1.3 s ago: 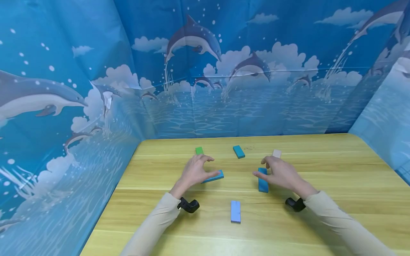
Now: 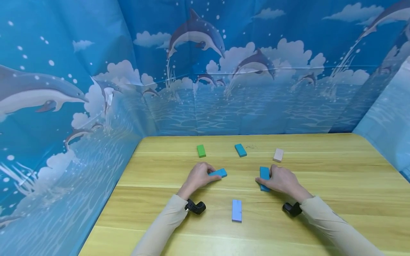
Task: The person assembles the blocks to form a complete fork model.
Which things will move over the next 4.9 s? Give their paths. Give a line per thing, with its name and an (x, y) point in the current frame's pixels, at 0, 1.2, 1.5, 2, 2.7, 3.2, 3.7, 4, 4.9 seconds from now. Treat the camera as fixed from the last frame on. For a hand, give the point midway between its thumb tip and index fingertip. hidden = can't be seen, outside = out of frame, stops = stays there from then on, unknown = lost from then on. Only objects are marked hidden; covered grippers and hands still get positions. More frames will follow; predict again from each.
long blue block: (217, 174) (233, 183) (235, 184) (238, 184) stops
long blue block: (265, 178) (264, 178) (262, 178) (260, 174) (254, 164) (247, 162) (242, 163) (241, 164) (239, 165)
left hand: (225, 175) (239, 181) (242, 182) stops
right hand: (270, 179) (269, 180) (269, 180) (267, 177) (263, 167) (257, 164) (254, 164) (252, 165) (249, 166)

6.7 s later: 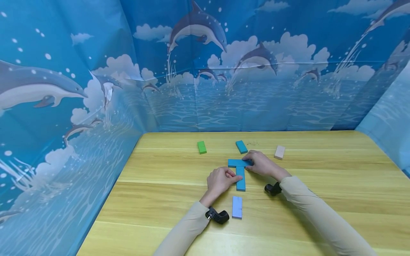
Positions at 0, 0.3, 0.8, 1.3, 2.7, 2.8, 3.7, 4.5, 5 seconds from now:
lavender block: (237, 207) (237, 207) (237, 207) (237, 207) (237, 207) (237, 207) (242, 202) stops

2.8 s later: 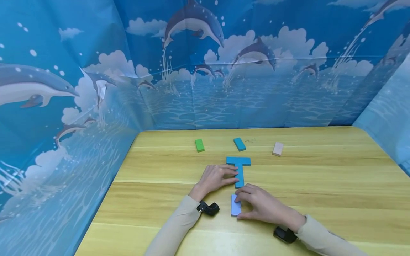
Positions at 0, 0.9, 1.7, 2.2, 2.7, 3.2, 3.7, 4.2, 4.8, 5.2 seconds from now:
lavender block: (236, 205) (240, 200) stops
right hand: (242, 210) (247, 205) (247, 202) (247, 202) (247, 202) (252, 196) (253, 194) (255, 179) (277, 149) (285, 143)

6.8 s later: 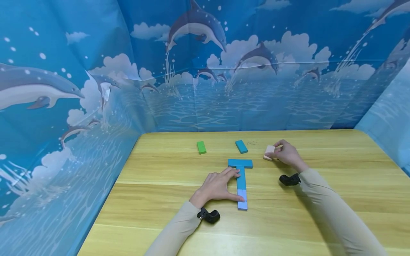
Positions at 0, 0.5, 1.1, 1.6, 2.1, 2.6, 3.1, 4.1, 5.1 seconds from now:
pale pink block: (269, 152) (261, 154) (258, 154) (254, 153) (251, 153) stops
right hand: (276, 150) (269, 151) (265, 155) (262, 154) (259, 154) (258, 154) (258, 155) (259, 153) (246, 144)

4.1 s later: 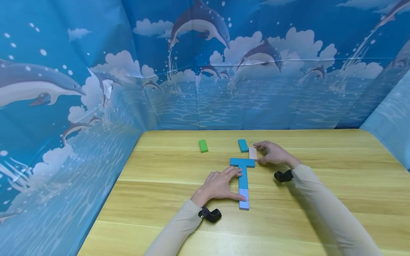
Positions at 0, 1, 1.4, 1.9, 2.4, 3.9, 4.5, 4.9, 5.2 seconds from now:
right hand: (262, 153) (248, 143) (247, 143) (246, 144) (248, 147) (248, 151) (248, 151) (249, 145) (250, 155)

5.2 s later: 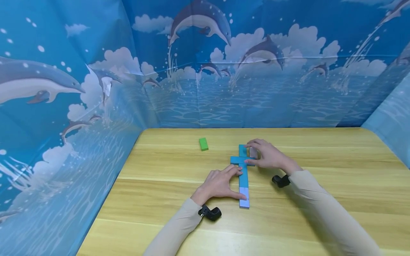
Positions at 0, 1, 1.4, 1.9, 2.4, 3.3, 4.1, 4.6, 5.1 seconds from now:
left hand: (250, 185) (250, 184) (250, 184) (250, 184) (251, 184) (252, 184) (244, 168) (210, 138) (211, 141)
right hand: (251, 154) (251, 163) (252, 163) unknown

